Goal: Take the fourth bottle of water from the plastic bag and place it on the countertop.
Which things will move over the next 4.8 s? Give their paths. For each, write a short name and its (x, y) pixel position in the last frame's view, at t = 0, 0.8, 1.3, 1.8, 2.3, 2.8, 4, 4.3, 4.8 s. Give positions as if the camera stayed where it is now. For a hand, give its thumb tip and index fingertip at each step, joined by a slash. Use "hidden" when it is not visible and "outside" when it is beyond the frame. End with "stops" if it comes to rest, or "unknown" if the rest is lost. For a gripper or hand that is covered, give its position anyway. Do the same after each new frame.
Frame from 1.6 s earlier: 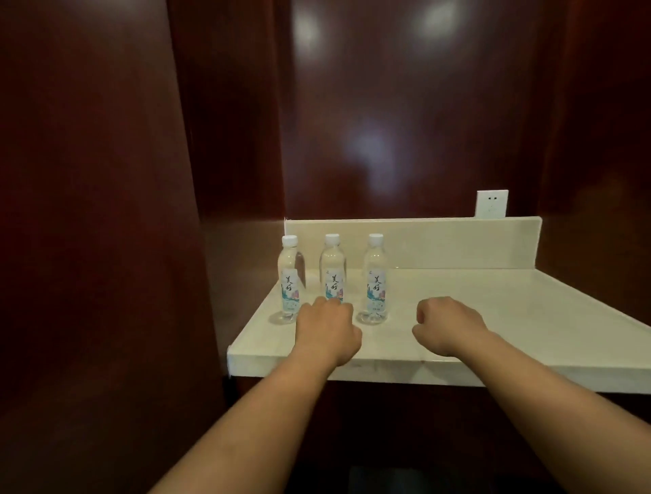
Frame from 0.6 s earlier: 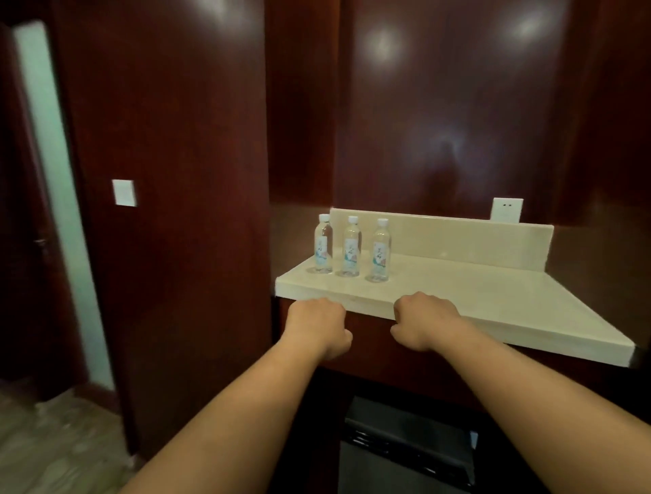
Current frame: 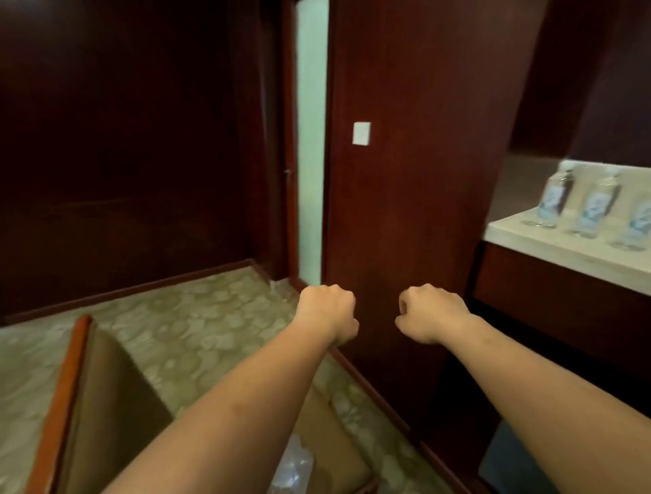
translucent plastic bag: (293, 469) (293, 469) (293, 469) (208, 453) (204, 447) (207, 446) (202, 451) (203, 447) (197, 451)
left hand: (352, 311)/(345, 305) (246, 493)/(245, 469) outside/(261, 492) outside/(227, 475) outside/(228, 475) outside/(229, 476) outside/(225, 475) outside/(226, 477) outside/(221, 474)
right hand: (399, 313)/(401, 310) (278, 468)/(279, 469) outside outside outside outside outside outside outside

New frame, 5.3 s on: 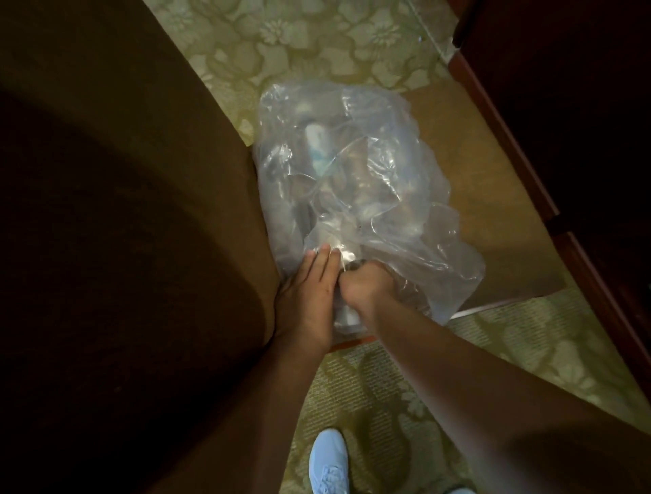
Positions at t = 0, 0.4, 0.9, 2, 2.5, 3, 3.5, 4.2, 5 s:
clear water bottle with white cap: (341, 244) (344, 245) (352, 240) (353, 244) (349, 243) (349, 236) (388, 290) hidden hidden
translucent plastic bag: (358, 204) (356, 200) (361, 202) (364, 209) (367, 207) (367, 207) (380, 221) hidden hidden
left hand: (333, 283)/(334, 232) (329, 292)/(335, 235) (327, 316)/(337, 273) (334, 314)/(340, 276) (336, 306)/(341, 262) (340, 318)/(340, 275) (373, 349)/(370, 261) unknown
right hand: (345, 270)/(352, 272) (345, 268)/(355, 270) (347, 266)/(363, 271) (352, 300)/(343, 292) (351, 285)/(348, 296) (344, 276)/(350, 278) (387, 320)/(400, 303) unknown

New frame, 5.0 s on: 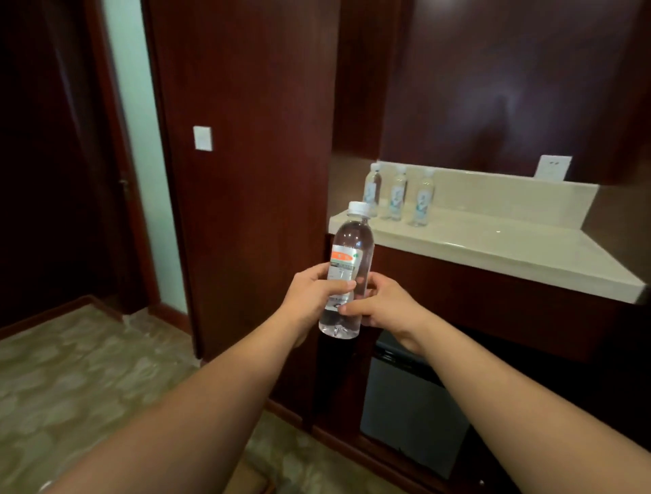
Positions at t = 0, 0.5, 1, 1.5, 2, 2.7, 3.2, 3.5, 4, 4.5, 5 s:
clear water bottle with white cap: (348, 273) (384, 249) (424, 216) (425, 199) (440, 205) (452, 203) stops
left hand: (351, 289)/(355, 273) (384, 263)/(388, 246) (425, 227)/(429, 214) (424, 209)/(429, 199) (440, 214)/(444, 205) (437, 221)/(443, 209) (433, 228)/(440, 211) (436, 226)/(442, 209) (439, 228)/(443, 207) (440, 227)/(444, 209) (436, 228)/(441, 221)
right hand: (338, 316)/(342, 284) (368, 283)/(383, 257) (416, 244)/(418, 222) (418, 221)/(425, 203) (435, 226)/(439, 211) (441, 224)/(454, 218) (453, 228)/(454, 219) (454, 228)/(458, 220) (457, 230)/(463, 217) (459, 232)/(460, 221) (458, 229)/(453, 224)

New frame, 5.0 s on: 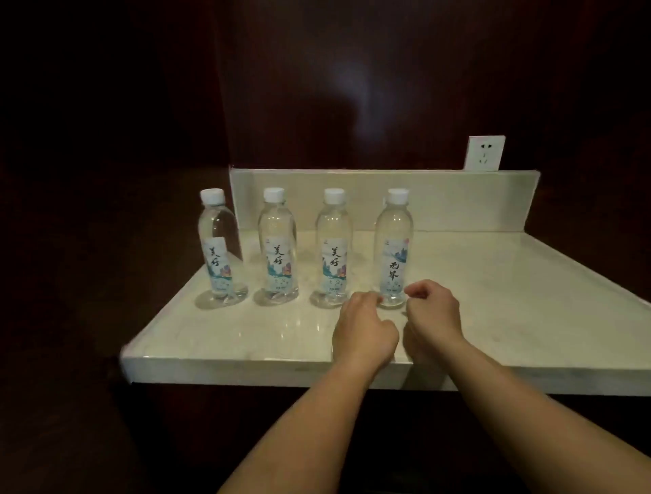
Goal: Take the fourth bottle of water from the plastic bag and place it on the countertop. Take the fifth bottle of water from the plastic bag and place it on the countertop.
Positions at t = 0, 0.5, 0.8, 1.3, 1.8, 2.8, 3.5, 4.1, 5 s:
left hand: (381, 319)/(380, 293) (341, 322)/(339, 304) (343, 406)/(329, 381) unknown
right hand: (417, 305)/(402, 291) (430, 326)/(422, 320) (445, 372)/(431, 357) outside unknown

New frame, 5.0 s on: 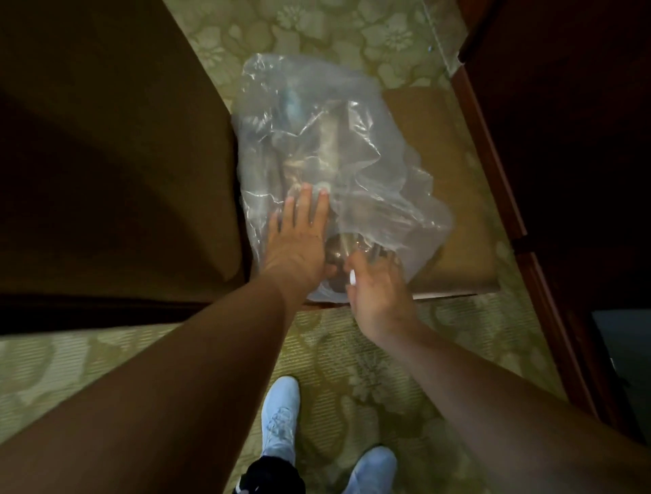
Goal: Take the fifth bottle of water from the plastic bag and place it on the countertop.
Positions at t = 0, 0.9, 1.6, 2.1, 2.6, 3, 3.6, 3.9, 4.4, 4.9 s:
clear water bottle with white cap: (344, 244) (396, 290) hidden hidden hidden hidden hidden hidden hidden hidden
translucent plastic bag: (331, 178) (354, 185) stops
left hand: (338, 263)/(320, 183) (415, 323)/(380, 208) unknown
right hand: (353, 280)/(346, 264) (492, 280)/(457, 147) unknown

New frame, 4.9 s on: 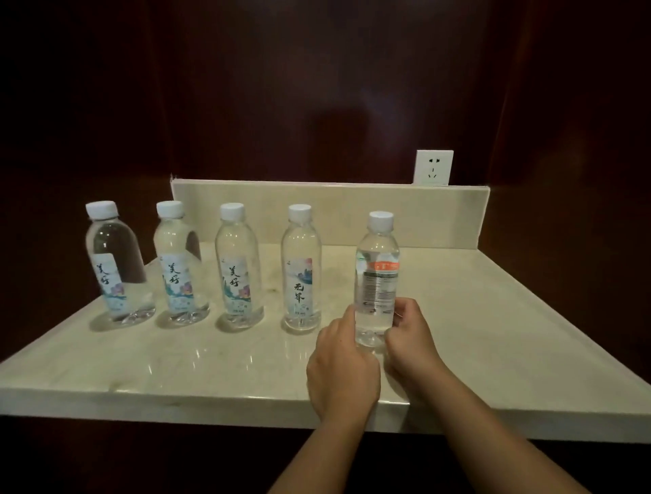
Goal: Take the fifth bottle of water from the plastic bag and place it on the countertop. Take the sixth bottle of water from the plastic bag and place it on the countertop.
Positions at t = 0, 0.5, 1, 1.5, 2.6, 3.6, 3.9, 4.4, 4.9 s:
left hand: (351, 338)/(347, 291) (350, 345)/(348, 293) (353, 344)/(345, 293) (356, 345)/(346, 294) (269, 359)/(274, 326) unknown
right hand: (362, 331)/(374, 303) (375, 329)/(378, 297) (382, 325)/(378, 291) (374, 311)/(381, 299) (388, 378)/(388, 354) outside unknown

